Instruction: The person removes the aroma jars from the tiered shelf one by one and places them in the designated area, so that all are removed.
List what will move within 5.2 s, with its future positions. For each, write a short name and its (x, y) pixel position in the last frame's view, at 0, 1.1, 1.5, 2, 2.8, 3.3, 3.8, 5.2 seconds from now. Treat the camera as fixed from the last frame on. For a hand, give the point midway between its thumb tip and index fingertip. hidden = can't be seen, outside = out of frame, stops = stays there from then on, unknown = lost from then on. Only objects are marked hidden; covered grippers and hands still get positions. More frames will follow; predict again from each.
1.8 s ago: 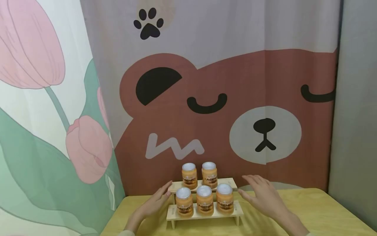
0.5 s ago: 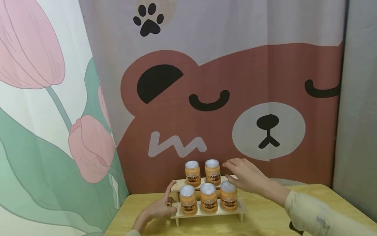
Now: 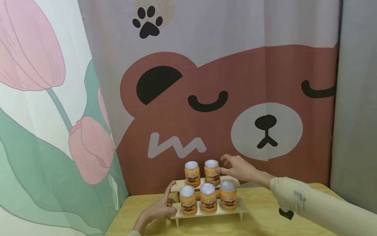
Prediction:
orange aroma jar with white lid: (212, 172) (212, 172) (212, 172) (214, 172) (228, 170) (242, 169) (257, 169) (305, 185)
right hand: (221, 167) (212, 169) (213, 169) (214, 168) (228, 166) (240, 166) (256, 167) (308, 180)

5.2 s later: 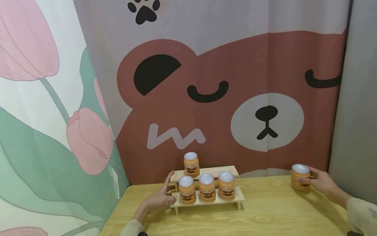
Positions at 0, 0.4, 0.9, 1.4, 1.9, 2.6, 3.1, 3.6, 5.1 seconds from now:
right hand: (304, 172) (305, 174) (306, 176) (309, 171) (297, 163) (267, 159) (243, 163) (221, 165) (193, 163)

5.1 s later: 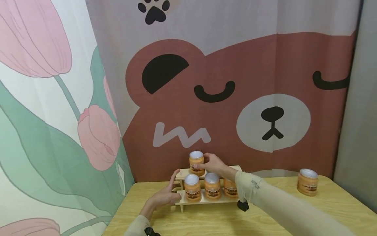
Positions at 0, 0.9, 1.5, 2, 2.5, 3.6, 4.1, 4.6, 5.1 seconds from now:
orange aroma jar with white lid: (197, 163) (199, 162) (209, 159) (224, 158) (239, 158) (269, 166) (274, 171) (279, 177) (282, 178)
right hand: (198, 162) (200, 162) (210, 158) (225, 157) (240, 158) (270, 165) (276, 169) (282, 176) (285, 178)

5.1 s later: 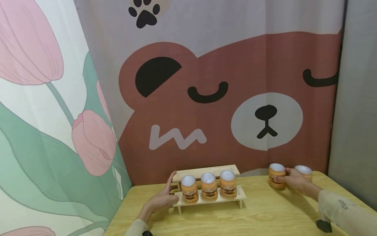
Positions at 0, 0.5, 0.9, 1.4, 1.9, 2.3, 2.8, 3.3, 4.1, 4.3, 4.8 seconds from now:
right hand: (280, 175) (282, 176) (282, 177) (283, 167) (282, 164) (278, 166) (267, 168) (251, 175) (232, 182) (231, 183) (230, 184)

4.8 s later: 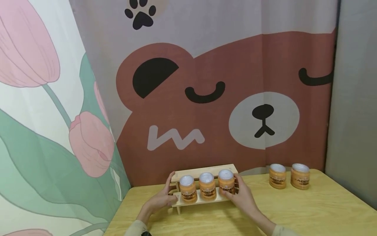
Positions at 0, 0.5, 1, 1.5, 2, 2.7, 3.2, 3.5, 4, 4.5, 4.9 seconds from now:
orange aroma jar with white lid: (227, 184) (226, 183) (226, 183) (229, 179) (239, 170) (250, 166) (255, 169) (255, 171) (258, 176) (261, 178) (261, 178)
right hand: (228, 183) (228, 183) (228, 182) (233, 177) (243, 169) (253, 166) (258, 168) (259, 170) (262, 175) (264, 177) (265, 178)

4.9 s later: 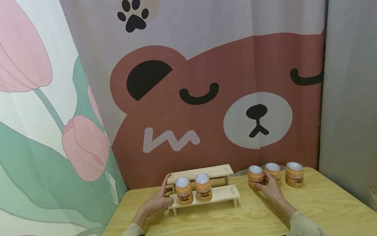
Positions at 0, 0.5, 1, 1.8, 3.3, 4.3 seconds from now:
right hand: (260, 177) (260, 176) (248, 167) (205, 178) (201, 186) (201, 185)

